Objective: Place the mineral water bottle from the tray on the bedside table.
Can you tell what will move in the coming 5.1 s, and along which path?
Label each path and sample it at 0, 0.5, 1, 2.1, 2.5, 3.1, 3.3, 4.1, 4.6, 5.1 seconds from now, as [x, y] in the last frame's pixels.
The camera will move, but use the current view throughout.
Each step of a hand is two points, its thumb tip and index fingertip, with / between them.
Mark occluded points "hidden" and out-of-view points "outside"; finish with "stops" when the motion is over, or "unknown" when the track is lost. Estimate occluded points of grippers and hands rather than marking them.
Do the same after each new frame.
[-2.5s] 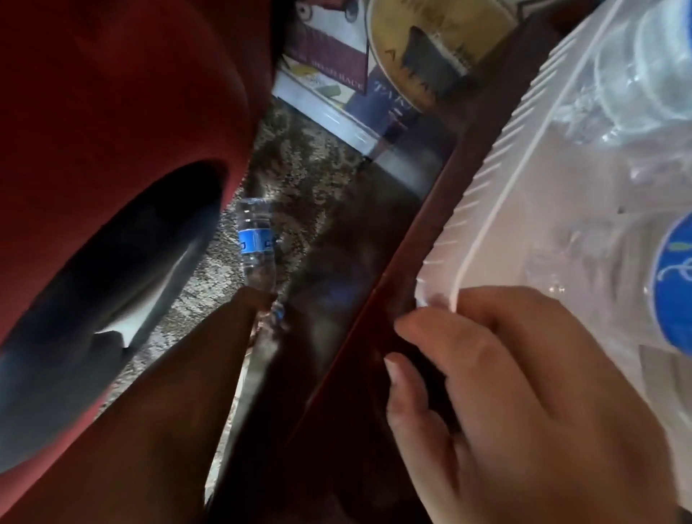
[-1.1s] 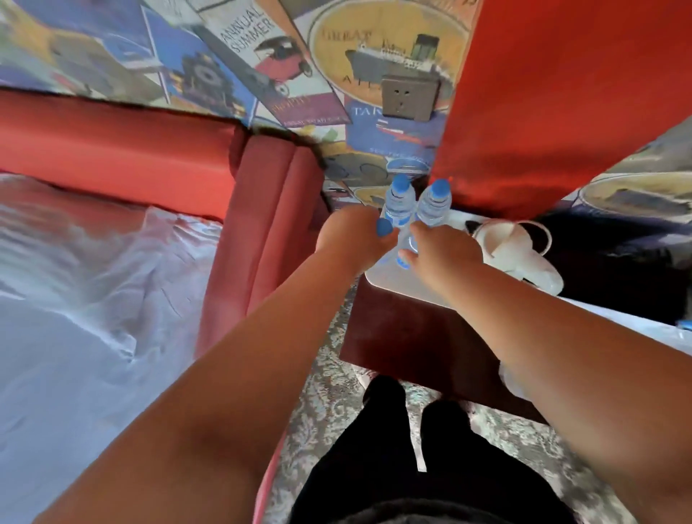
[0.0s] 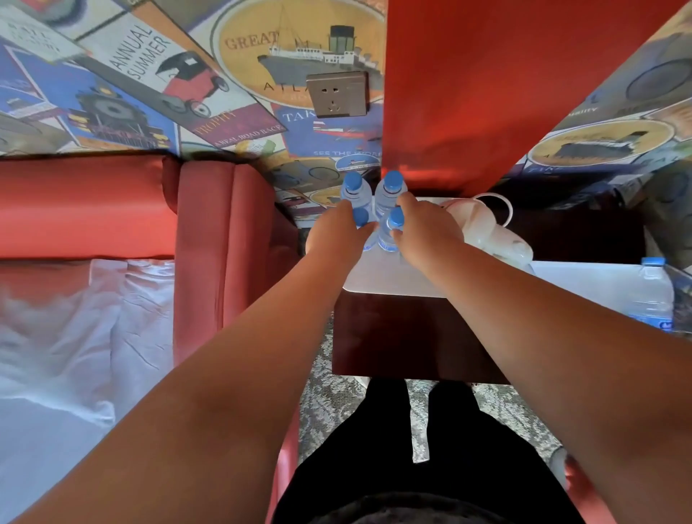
clear water bottle with blue cap: hidden [561, 271] [565, 314] [610, 331] [438, 301] [356, 263] [361, 260] [354, 260] stops
clear water bottle with blue cap: [653, 299] [653, 299] [660, 321] [637, 317] [502, 298] [394, 263] stops
left hand: [372, 223]/[349, 221] [434, 302]/[409, 297] [567, 282]/[530, 265] [594, 294]/[570, 289] [432, 272]/[409, 268] [359, 262]/[345, 246] [365, 258]/[351, 238] [350, 175]/[358, 167] [343, 153]/[348, 143] [345, 166]/[357, 152]
right hand: [397, 226]/[403, 204] [528, 291]/[525, 289] [662, 282]/[678, 260] [643, 303]/[655, 294] [506, 287]/[522, 274] [387, 262]/[393, 250] [381, 258]/[386, 246] [408, 191]/[395, 173] [388, 171]/[398, 157] [383, 172]/[405, 168]

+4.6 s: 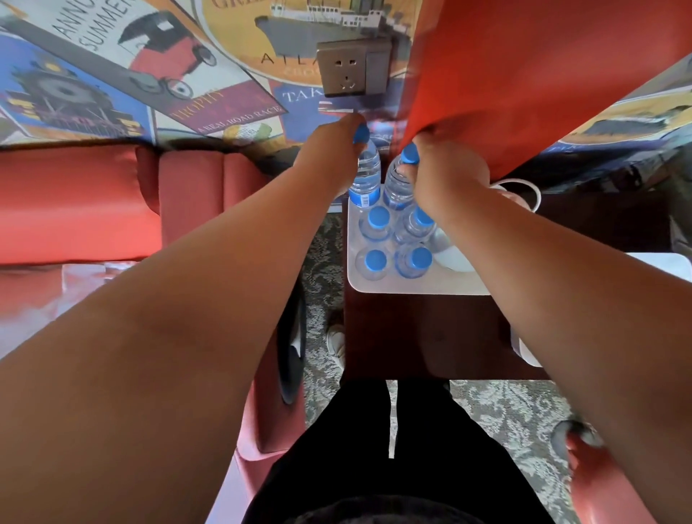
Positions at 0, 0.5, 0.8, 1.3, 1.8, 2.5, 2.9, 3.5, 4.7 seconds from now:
clear water bottle with blue cap: [365, 173] [370, 177] [368, 176] [369, 178] [370, 176] [377, 189] stops
clear water bottle with blue cap: [400, 180] [404, 182] [401, 183] [404, 182] [401, 179] [414, 188] stops
clear water bottle with blue cap: [375, 223] [375, 223] [375, 223] [375, 223] [375, 223] [375, 223] [381, 222] [366, 219] [377, 243]
left hand: [356, 139]/[361, 126] [360, 154]/[372, 138] [374, 151]/[364, 135] [367, 157]/[369, 140] [370, 154]/[371, 138] [378, 186]/[375, 149] [385, 221]/[382, 197] [364, 203]/[360, 184] [384, 268]/[370, 248]
right hand: [412, 160]/[422, 143] [405, 161]/[430, 155] [394, 166]/[422, 159] [405, 166]/[423, 154] [401, 159]/[416, 160] [411, 181]/[428, 151] [419, 223]/[429, 207] [409, 207]/[432, 195] [411, 277]/[424, 247]

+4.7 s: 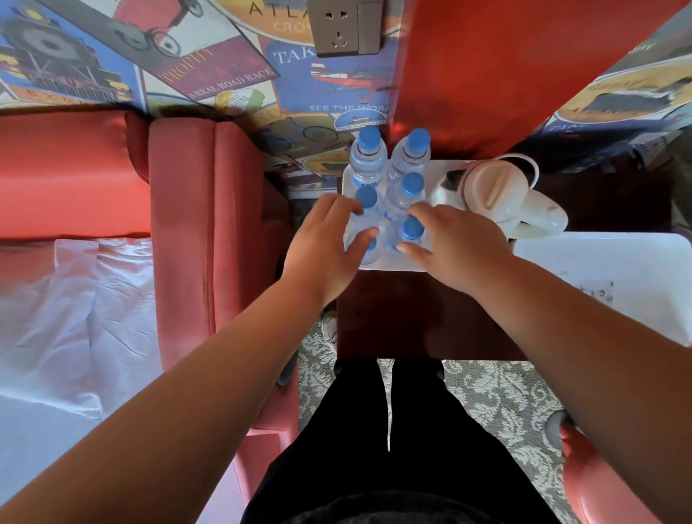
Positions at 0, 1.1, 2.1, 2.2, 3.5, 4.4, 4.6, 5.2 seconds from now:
left hand: [373, 232]/[360, 213] [365, 194]/[362, 176] [363, 147]/[369, 124] [360, 144]/[367, 128] [359, 151]/[349, 117] [370, 184]/[365, 165] [365, 185]/[362, 168] [362, 192]/[362, 172]
right hand: [402, 245]/[416, 215] [401, 191]/[415, 169] [428, 150]/[412, 131] [425, 145]/[415, 130] [406, 157]/[424, 143] [406, 189]/[412, 168] [402, 191]/[410, 171] [399, 192]/[410, 170]

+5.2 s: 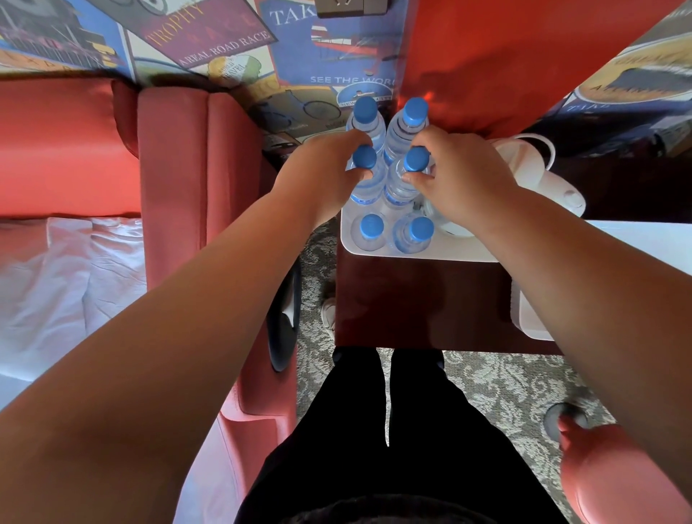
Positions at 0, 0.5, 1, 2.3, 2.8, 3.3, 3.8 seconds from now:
left hand: [364, 170]/[365, 148] [367, 170]/[363, 132] [380, 204]/[371, 176] [368, 224]/[342, 201] [375, 222]/[361, 198] [371, 219]/[362, 190] [370, 219]/[361, 192]
right hand: [404, 171]/[417, 147] [412, 167]/[430, 140] [415, 208]/[436, 187] [406, 241]/[425, 208] [402, 226]/[423, 197] [402, 222]/[422, 192] [401, 225]/[420, 192]

